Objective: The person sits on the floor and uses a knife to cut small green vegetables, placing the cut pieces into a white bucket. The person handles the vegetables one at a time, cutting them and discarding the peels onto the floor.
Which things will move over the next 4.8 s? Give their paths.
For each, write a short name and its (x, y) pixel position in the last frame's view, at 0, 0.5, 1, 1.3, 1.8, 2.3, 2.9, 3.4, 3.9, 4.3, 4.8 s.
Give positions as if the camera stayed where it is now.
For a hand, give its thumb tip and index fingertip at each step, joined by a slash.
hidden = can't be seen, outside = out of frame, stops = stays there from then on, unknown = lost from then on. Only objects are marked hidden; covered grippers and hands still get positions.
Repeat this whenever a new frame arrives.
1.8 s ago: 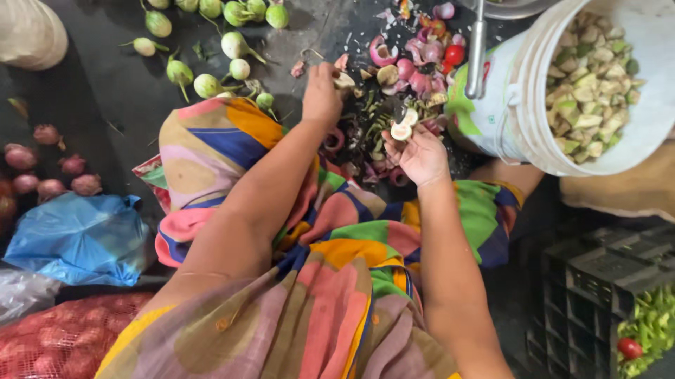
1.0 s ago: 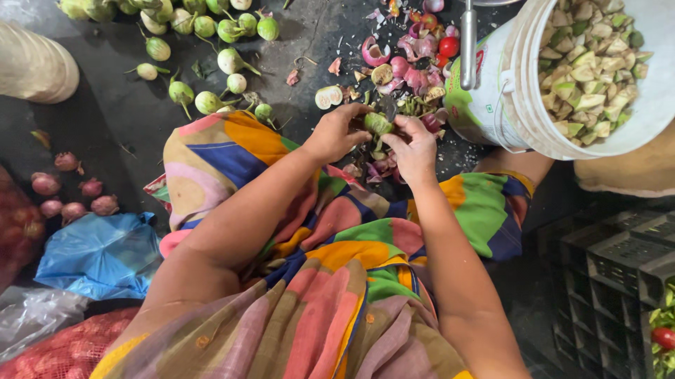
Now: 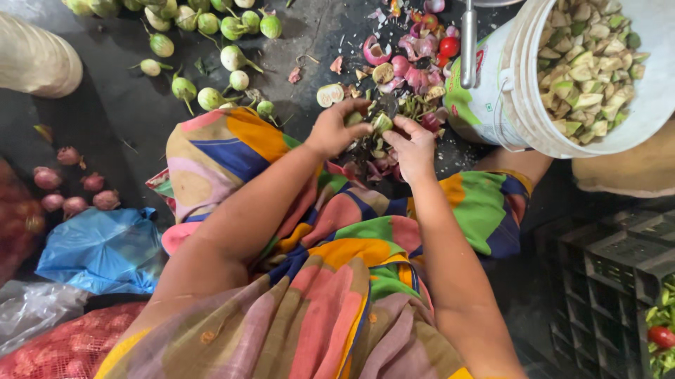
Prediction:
left hand: (368, 129)/(367, 106) (372, 129)/(375, 109) (371, 117)/(368, 116) (368, 114)/(359, 128) (377, 136)/(380, 121) (373, 123)/(378, 109) (367, 119)/(366, 112) (375, 118)/(378, 110) (374, 126)/(376, 119) (368, 125)/(370, 120) (371, 120)/(372, 114)
right hand: (386, 134)/(386, 119) (388, 129)/(389, 116) (381, 119)/(379, 115) (374, 119)/(371, 118) (390, 134)/(392, 117) (388, 126)/(390, 114) (377, 124)/(375, 115) (383, 123)/(389, 109) (383, 132)/(386, 118) (376, 131)/(380, 121) (380, 123)/(383, 114)

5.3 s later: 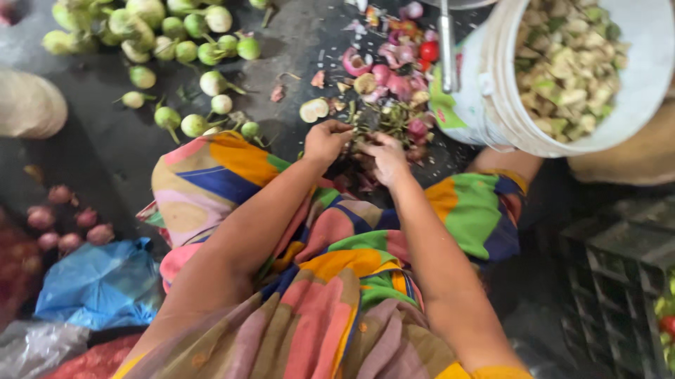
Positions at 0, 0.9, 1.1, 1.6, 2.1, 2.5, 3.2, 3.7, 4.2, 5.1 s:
green eggplant half: (358, 139) (359, 129) (368, 130) (369, 132) (362, 133) (368, 139) (360, 126) (365, 132) (370, 125) (489, 135)
left hand: (352, 134)/(350, 130) (357, 144)/(363, 118) (364, 142)/(366, 120) (361, 142)/(363, 123) (359, 128)/(360, 133) (363, 146)/(365, 134) (358, 125)/(362, 117) (358, 136)/(360, 123) (363, 128)/(364, 118) (315, 105)/(308, 86)
right hand: (361, 139)/(359, 131) (586, 93)/(598, 86) (400, 147)/(402, 131) (370, 142)/(372, 132) (369, 129)/(366, 128) (373, 149)/(377, 129) (372, 130)/(371, 125) (372, 136)/(370, 124) (374, 133)/(375, 124) (486, 112)/(493, 108)

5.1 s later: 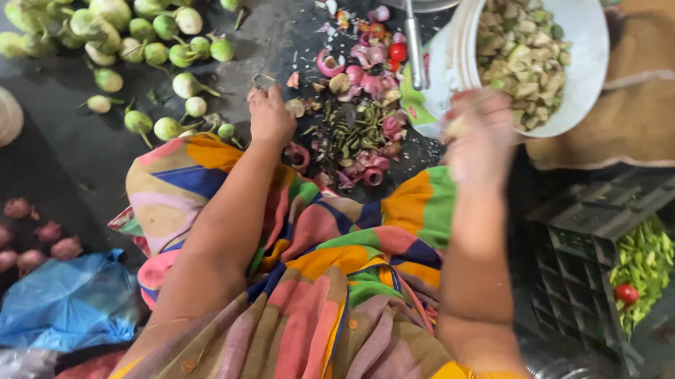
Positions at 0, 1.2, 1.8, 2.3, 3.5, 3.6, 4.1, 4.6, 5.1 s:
green eggplant half: (294, 107) (341, 135) (321, 130) (342, 130) (340, 141) (344, 139) (343, 135) (340, 125) (345, 154)
left hand: (290, 107)/(282, 89) (336, 146)/(333, 130) (323, 131)/(319, 123) (339, 136)/(336, 116) (334, 142)/(334, 137) (337, 142)/(341, 136) (339, 139)/(342, 128) (337, 128)/(340, 119) (349, 157)/(340, 142)
right hand: (453, 106)/(458, 102) (350, 151)/(349, 133) (341, 137)/(340, 132) (347, 139)/(348, 127) (343, 142)/(343, 134) (346, 146)/(347, 131) (354, 141)/(354, 130) (351, 130)/(351, 121) (360, 143)/(348, 142)

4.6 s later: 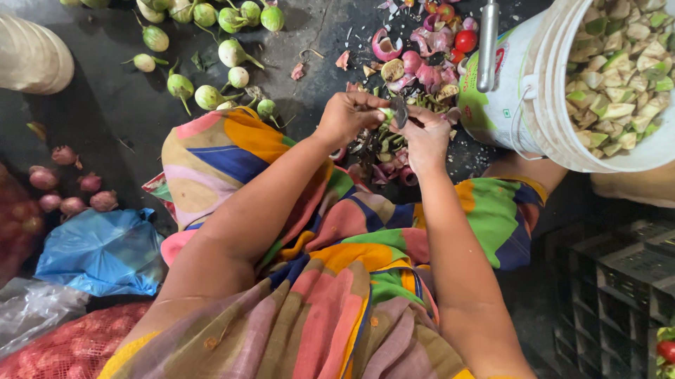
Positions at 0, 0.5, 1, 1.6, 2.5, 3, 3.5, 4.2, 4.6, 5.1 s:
green eggplant half: (387, 114) (388, 144) (388, 120) (387, 114) (388, 116) (391, 124) (383, 112) (398, 132) (390, 121) (384, 115)
left hand: (382, 115)/(387, 106) (389, 148)/(382, 130) (378, 131)/(380, 111) (378, 120)/(380, 108) (385, 126)/(387, 109) (379, 125)/(383, 115) (373, 115)/(377, 106) (387, 134)/(385, 122) (383, 124)/(383, 114) (379, 113)/(376, 107)
right hand: (397, 119)/(398, 110) (403, 134)/(391, 132) (389, 134)/(392, 121) (392, 124)/(391, 113) (397, 117)/(398, 113) (391, 130)/(395, 118) (390, 117)/(393, 108) (399, 140)/(402, 127) (392, 128)/(396, 121) (394, 115)/(395, 111)

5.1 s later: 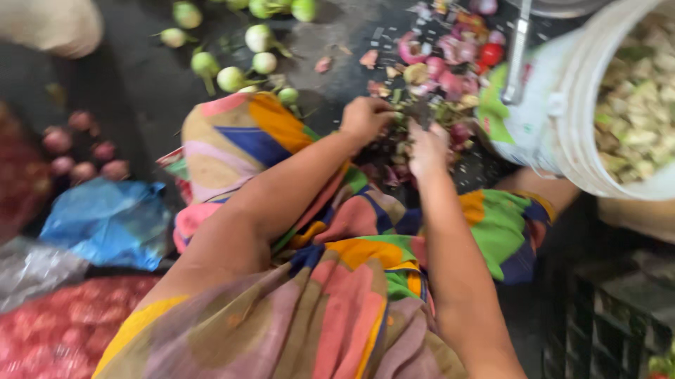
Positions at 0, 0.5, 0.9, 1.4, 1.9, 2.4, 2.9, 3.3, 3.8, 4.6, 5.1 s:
green eggplant half: (401, 119) (491, 167) hidden hidden hidden hidden hidden hidden hidden hidden hidden
small round green eggplant: (287, 97) (287, 97) (340, 112) (394, 126) (397, 122) (385, 116) (410, 125) (410, 116) (409, 117) (407, 120) (394, 115)
left hand: (396, 116)/(394, 110) (342, 82)/(341, 73) (341, 89)/(335, 80) (387, 138)/(397, 113) (389, 138)/(402, 108) (378, 127)/(387, 105) (398, 135)/(409, 109) (413, 120)/(416, 101) (415, 105)/(406, 95) (398, 126)/(404, 110) (390, 122)/(387, 118)
right hand: (411, 120)/(412, 116) (489, 150)/(499, 143) (597, 143)/(615, 132) (401, 140)/(404, 128) (414, 124)/(415, 118) (405, 141)/(418, 126) (408, 137)/(416, 120) (417, 125)/(419, 114) (415, 121)/(412, 113) (412, 128)/(416, 119) (399, 126)/(398, 121)

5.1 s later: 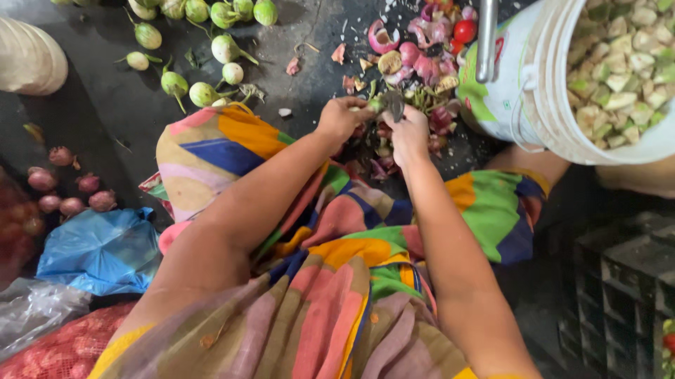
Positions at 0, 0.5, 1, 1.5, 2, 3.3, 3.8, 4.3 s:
small round green eggplant: (376, 105) (387, 107) (387, 107) (377, 119) (384, 114) (365, 127) (385, 114) (385, 111)
left hand: (373, 112)/(370, 108) (373, 94)/(371, 89) (380, 112)/(385, 99) (375, 122)/(371, 117) (384, 121)/(391, 112) (379, 97)/(384, 109) (380, 123)/(383, 101) (377, 116)/(382, 101)
right hand: (383, 115)/(381, 110) (400, 109)/(399, 99) (397, 109)/(397, 102) (396, 117)/(391, 114) (389, 128)/(394, 110) (395, 124)/(399, 122) (389, 128)/(389, 119) (392, 120)/(393, 108)

